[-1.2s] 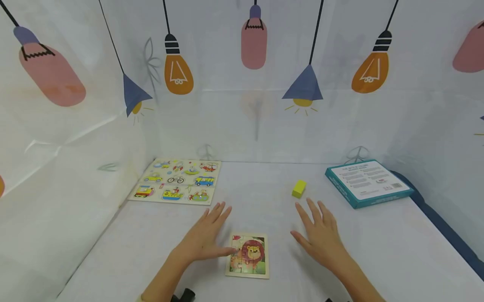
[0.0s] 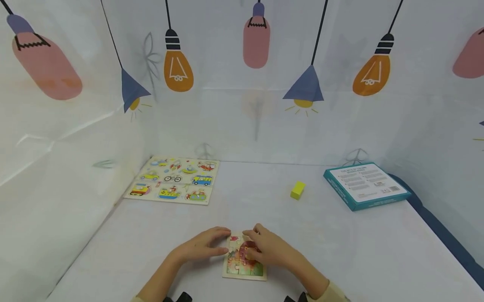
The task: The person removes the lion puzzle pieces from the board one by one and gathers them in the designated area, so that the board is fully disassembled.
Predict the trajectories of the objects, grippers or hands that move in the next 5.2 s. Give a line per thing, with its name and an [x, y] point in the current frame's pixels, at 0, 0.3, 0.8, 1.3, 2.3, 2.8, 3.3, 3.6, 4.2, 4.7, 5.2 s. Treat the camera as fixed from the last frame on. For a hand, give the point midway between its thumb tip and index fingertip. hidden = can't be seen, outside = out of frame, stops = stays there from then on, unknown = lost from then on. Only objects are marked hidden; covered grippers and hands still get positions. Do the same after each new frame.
right hand: [244, 246] [238, 253] [235, 250] [234, 251] [234, 251] stops

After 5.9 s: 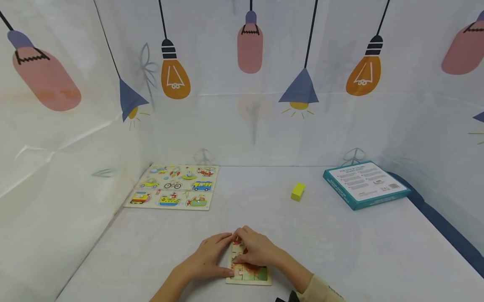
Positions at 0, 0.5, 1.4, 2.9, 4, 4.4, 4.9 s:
cream puzzle piece with red patch: [237, 245] [238, 244] hidden [263, 237] [283, 236] stops
right hand: [233, 254] [234, 252] [230, 256] [261, 239] [282, 236] [283, 235] [280, 240]

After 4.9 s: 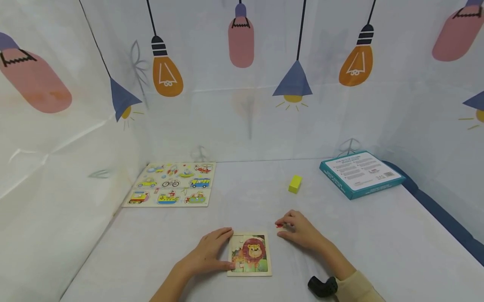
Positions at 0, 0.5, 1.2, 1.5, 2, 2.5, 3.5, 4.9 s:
right hand: [278, 233] [279, 228] [254, 249] [248, 250] [244, 250] stops

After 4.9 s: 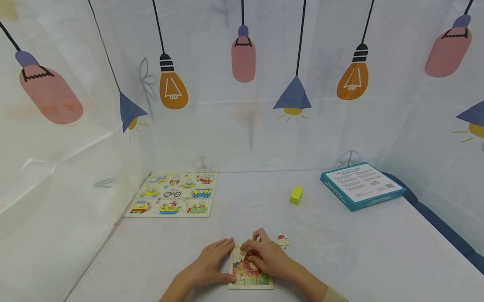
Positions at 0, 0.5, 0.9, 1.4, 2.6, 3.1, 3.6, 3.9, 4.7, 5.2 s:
cream puzzle piece with lion mane: [249, 251] [250, 248] [252, 243] [255, 236] [296, 234] [300, 236] [301, 239] stops
right hand: [244, 259] [246, 254] [248, 246] [251, 240] [294, 238] [301, 240] [302, 241] [302, 238] [288, 236] [268, 245]

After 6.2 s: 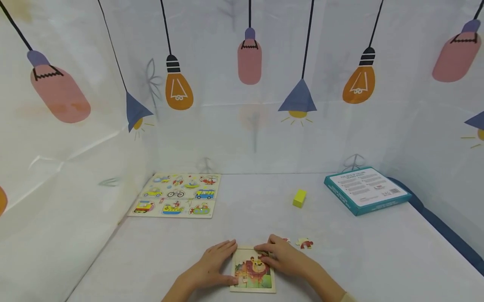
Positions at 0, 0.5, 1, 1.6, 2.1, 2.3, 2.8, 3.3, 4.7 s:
dark green and brown puzzle piece: [264, 254] [264, 254] [264, 254] [264, 255] [264, 255] [265, 255] [265, 254] [267, 250] [293, 243]
right hand: [258, 259] [259, 261] [259, 262] [259, 265] [260, 267] [259, 266] [261, 266] [264, 258] [288, 249]

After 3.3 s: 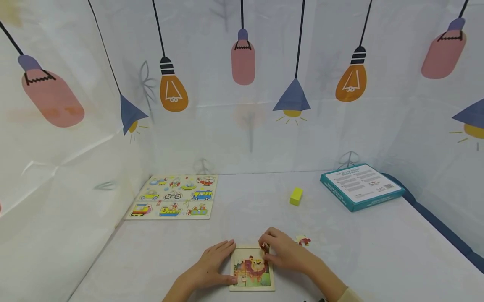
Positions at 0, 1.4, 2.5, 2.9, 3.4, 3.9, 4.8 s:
dark green and brown puzzle piece: [265, 248] [291, 241] [314, 238] [319, 239] stops
right hand: [262, 256] [286, 246] [313, 242] stops

